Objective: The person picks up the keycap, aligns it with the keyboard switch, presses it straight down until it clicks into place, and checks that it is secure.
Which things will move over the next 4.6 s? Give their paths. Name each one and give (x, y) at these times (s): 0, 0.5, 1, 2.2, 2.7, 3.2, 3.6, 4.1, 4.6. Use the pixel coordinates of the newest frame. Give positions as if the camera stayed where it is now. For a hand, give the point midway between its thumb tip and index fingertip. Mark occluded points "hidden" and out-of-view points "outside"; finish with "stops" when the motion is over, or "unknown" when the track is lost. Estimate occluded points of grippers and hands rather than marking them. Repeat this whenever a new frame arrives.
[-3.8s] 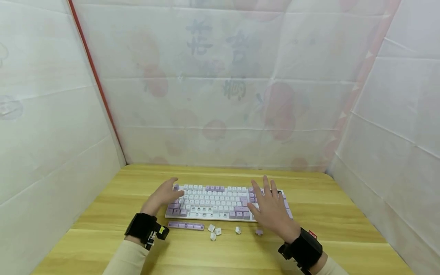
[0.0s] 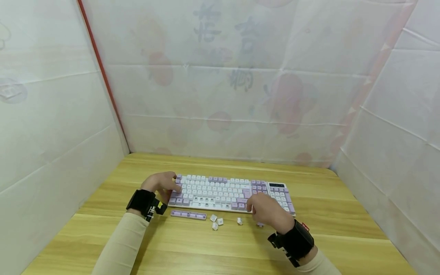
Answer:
right hand: (256, 218) (262, 224) (266, 219) (259, 226) (258, 225) (259, 226) (260, 226) (260, 225) (258, 222)

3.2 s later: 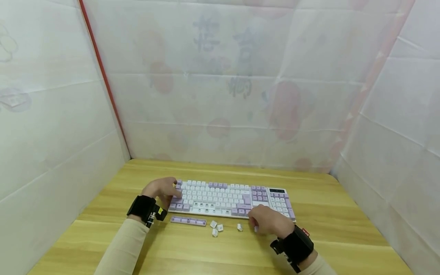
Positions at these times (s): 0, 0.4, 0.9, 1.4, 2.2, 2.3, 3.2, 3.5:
small purple keycap: (256, 229) (256, 228) (255, 227) (255, 226) (251, 224) (251, 223) (245, 218) (243, 216)
right hand: (259, 231) (260, 231) (260, 230) (258, 227) (252, 227) (251, 226) (244, 221) (243, 221)

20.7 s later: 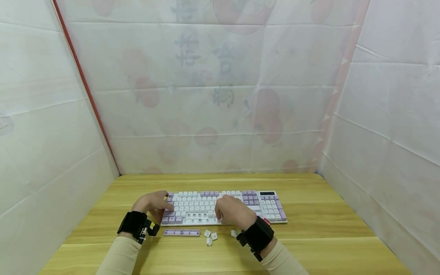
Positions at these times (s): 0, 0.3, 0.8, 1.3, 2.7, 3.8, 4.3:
right hand: (223, 224) (226, 226) (230, 231) (232, 234) (237, 238) (236, 237) (234, 237)

